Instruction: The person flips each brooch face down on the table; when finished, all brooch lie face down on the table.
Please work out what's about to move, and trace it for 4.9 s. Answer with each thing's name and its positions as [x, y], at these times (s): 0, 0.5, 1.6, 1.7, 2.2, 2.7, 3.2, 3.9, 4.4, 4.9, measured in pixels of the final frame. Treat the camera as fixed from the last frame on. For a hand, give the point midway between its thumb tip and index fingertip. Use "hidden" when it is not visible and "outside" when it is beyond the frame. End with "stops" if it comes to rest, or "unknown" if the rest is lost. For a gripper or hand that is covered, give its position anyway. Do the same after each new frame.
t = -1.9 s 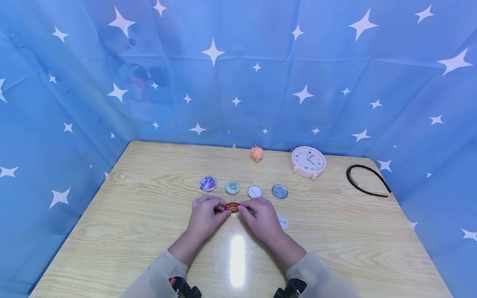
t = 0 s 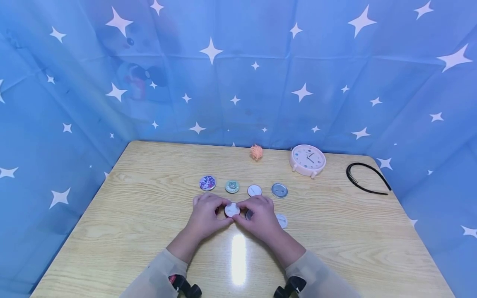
left hand: [239, 212] [236, 215] [233, 193] [233, 192] [233, 186] stops
right hand: [240, 212] [239, 213] [241, 201] [241, 199] [241, 190] [241, 187] [241, 188] [240, 187] stops

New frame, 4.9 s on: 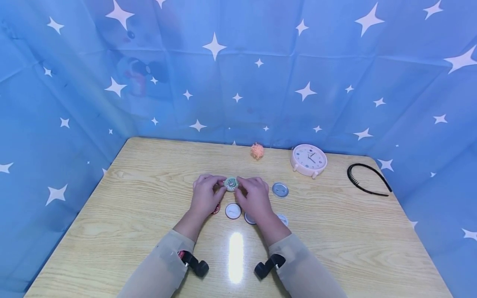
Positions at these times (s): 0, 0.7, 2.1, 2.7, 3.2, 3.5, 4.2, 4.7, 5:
left hand: [232, 184] [232, 184] [233, 188] [234, 188] [234, 188] [234, 188] [230, 188] [224, 191] [219, 194]
right hand: [241, 183] [242, 183] [239, 188] [239, 191] [239, 191] [239, 190] [239, 190] [239, 189] [235, 194]

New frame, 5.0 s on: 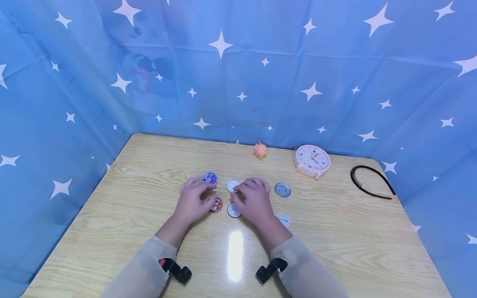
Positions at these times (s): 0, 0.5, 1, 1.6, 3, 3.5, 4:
left hand: [222, 192] [215, 201] stops
right hand: [238, 192] [228, 203] [225, 206] [224, 206] [224, 205] stops

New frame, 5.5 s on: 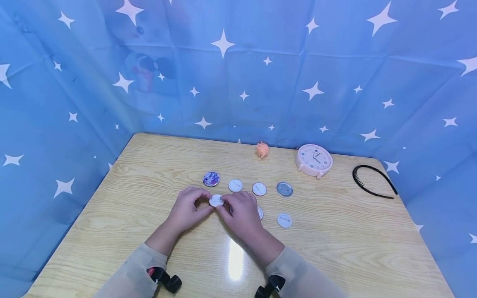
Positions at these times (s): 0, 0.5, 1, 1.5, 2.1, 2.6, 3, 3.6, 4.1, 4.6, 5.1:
left hand: [218, 203] [221, 204] [220, 205] [218, 202] [211, 183] [212, 174] [212, 177] stops
right hand: [223, 204] [225, 203] [226, 206] [226, 206] [227, 196] [223, 183] [221, 182] [222, 182] [221, 182] [221, 178] [221, 177]

